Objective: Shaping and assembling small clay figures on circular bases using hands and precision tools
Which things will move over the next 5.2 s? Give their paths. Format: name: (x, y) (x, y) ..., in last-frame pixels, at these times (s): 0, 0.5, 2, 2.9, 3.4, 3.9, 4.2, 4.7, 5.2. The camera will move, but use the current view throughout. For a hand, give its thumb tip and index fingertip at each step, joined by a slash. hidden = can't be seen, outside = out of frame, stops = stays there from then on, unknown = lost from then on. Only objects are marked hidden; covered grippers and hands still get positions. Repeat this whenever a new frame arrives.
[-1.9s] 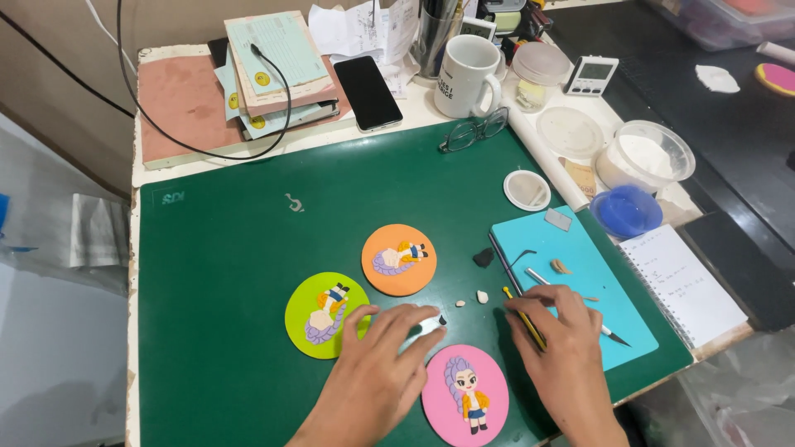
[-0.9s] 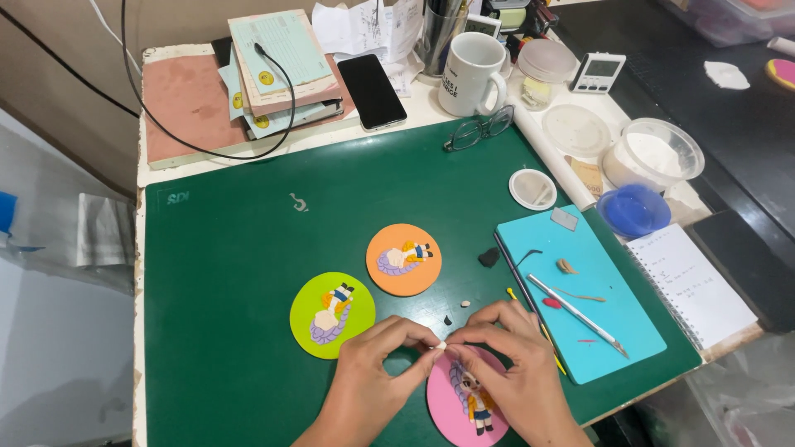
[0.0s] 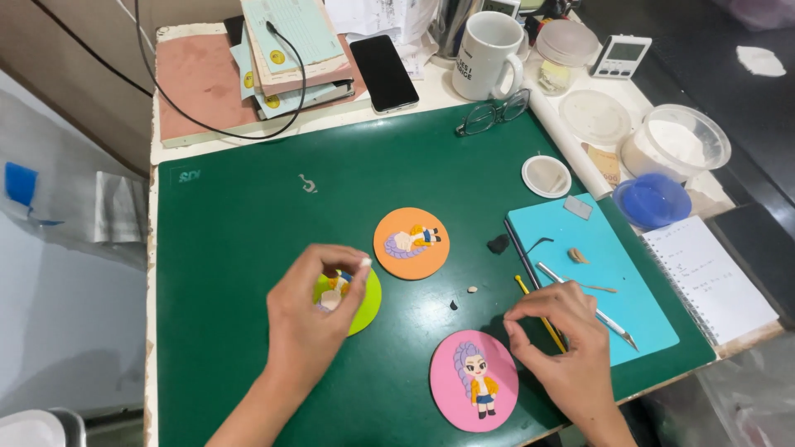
small white clay lump: (366, 262) (345, 246) (402, 290) (406, 297) (408, 297) (408, 297) (408, 296) (458, 344) (457, 348)
left hand: (365, 269)/(362, 268) (350, 259)/(341, 249) (401, 295)/(395, 298) (403, 304)/(399, 302) (402, 303)/(398, 301) (401, 302)/(397, 302) (402, 302)/(398, 301) (454, 343)/(448, 341) (455, 348)/(449, 347)
right hand: (506, 321)/(509, 325) (497, 326)/(500, 329) (484, 365)/(491, 362) (474, 375)/(482, 354) (485, 367)/(487, 360) (488, 370)/(491, 360) (489, 371)/(487, 363) (475, 346)/(475, 337) (462, 346)/(466, 345)

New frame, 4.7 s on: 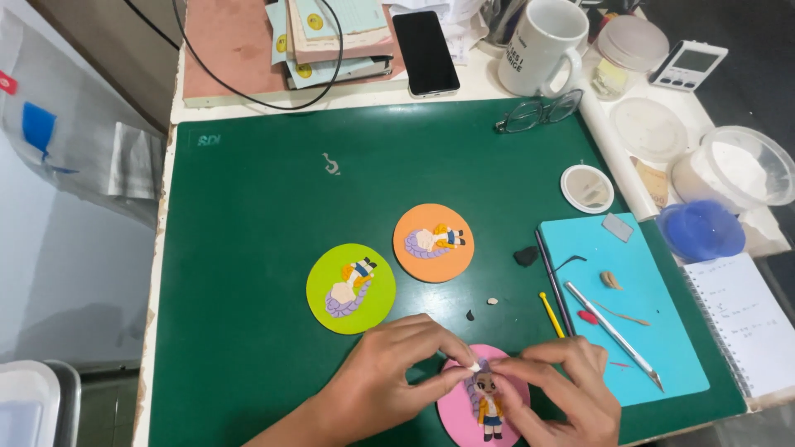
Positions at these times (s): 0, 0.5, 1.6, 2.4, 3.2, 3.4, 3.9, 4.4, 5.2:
small white clay lump: (476, 368) (475, 372) (467, 351) (463, 351) stops
left hand: (473, 368)/(466, 366) (474, 374)/(467, 372) (465, 354)/(456, 352) (460, 355)/(452, 353) stops
right hand: (493, 371)/(493, 362) (479, 370)/(483, 370) (498, 366)/(504, 363) (494, 377)/(495, 375) (490, 395)/(491, 386) (486, 396)/(490, 387) (481, 396)/(487, 380) (488, 394)/(498, 380) (528, 394)/(506, 361)

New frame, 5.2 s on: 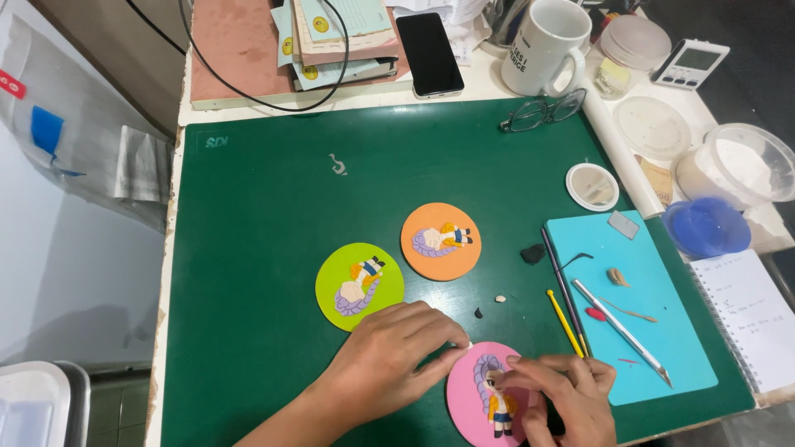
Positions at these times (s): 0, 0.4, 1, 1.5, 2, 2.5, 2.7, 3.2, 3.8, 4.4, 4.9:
right hand: (536, 391)/(513, 359) (541, 389)/(513, 363) (531, 392)/(509, 362) (546, 393)/(523, 355) (540, 392)/(520, 366) (541, 392)/(517, 369) (546, 395)/(512, 374) (554, 401)/(515, 369) (544, 395)/(526, 362) (543, 399)/(523, 362) (544, 391)/(524, 365)

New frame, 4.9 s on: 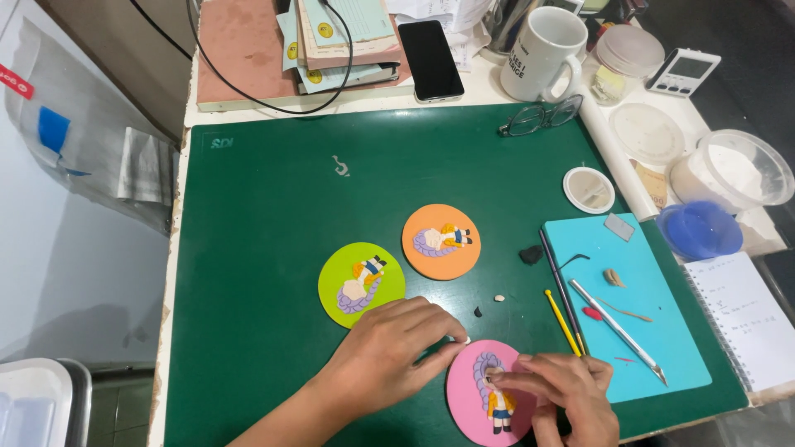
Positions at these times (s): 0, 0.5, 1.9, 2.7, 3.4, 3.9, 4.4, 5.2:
pink round base with clay figure: (492, 392) (492, 392) (494, 396) (289, 191) stops
green round base with clay figure: (361, 286) (361, 286) (361, 286) (361, 286) (480, 414) (510, 392) (514, 394) (517, 400)
small white clay lump: (468, 340) (469, 341) hidden (447, 334) stops
left hand: (463, 344)/(457, 342) (462, 343)/(459, 344) outside/(510, 342) (307, 227)/(274, 159) outside/(507, 395) (506, 430)/(522, 364) (518, 432)/(529, 367) (519, 424)/(529, 376)
right hand: (542, 387)/(522, 362) (555, 387)/(532, 355) (562, 361)/(556, 366) (583, 354)/(573, 340) (625, 346)/(622, 330) (627, 343)/(628, 322) (626, 339)/(623, 334) (680, 340)/(671, 339)

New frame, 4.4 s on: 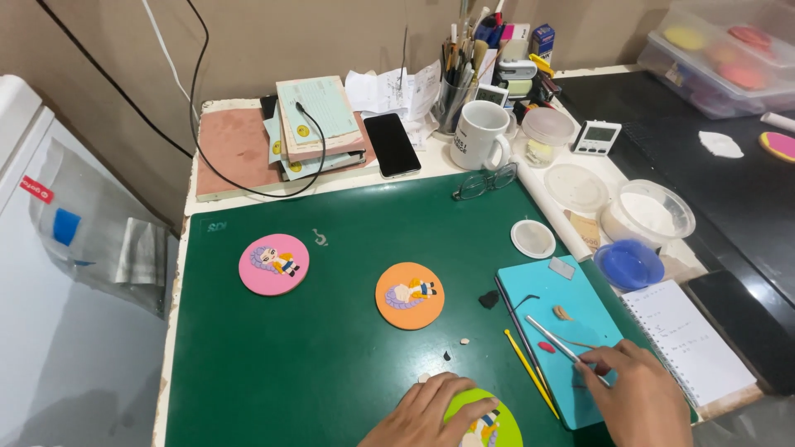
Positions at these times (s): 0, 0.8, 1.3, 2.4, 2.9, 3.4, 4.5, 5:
purple-handled paintbrush: (522, 339) (522, 339) (522, 339) (514, 326) (635, 355) (675, 259) (677, 304) (556, 394)
left hand: outside/(495, 402) outside/(497, 411) outside/(494, 397) (451, 408)/(465, 379) (474, 446)/(470, 392) outside/(485, 400) outside/(468, 380) (467, 446)/(482, 387)
right hand: (584, 370)/(582, 367) (628, 366)/(622, 366) (562, 372)/(556, 368) (516, 354)/(525, 363) (636, 355)/(636, 359) (650, 264)/(648, 264) (664, 295)/(657, 295) (508, 426)/(514, 405)

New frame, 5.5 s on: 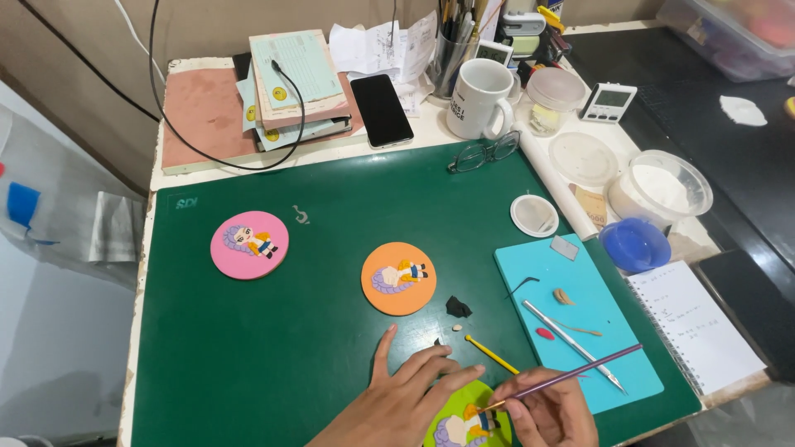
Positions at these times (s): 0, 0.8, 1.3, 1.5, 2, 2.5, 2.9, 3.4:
purple-handled paintbrush: (559, 379) (521, 405) (540, 393) (537, 395) (542, 391) (541, 382) (534, 394) (531, 392)
left hand: (435, 403)/(475, 371) outside/(478, 372) (465, 430)/(475, 371) (467, 433)/(475, 371) outside/(479, 381) (465, 440)/(473, 374) outside/(473, 376) outside/(474, 376)
right hand: (507, 401)/(517, 379) (470, 431)/(478, 410) (482, 422)/(493, 401) (481, 416)/(489, 399) (483, 414)/(496, 398) (487, 411)/(497, 389) (481, 422)/(491, 401) (481, 420)/(491, 398)

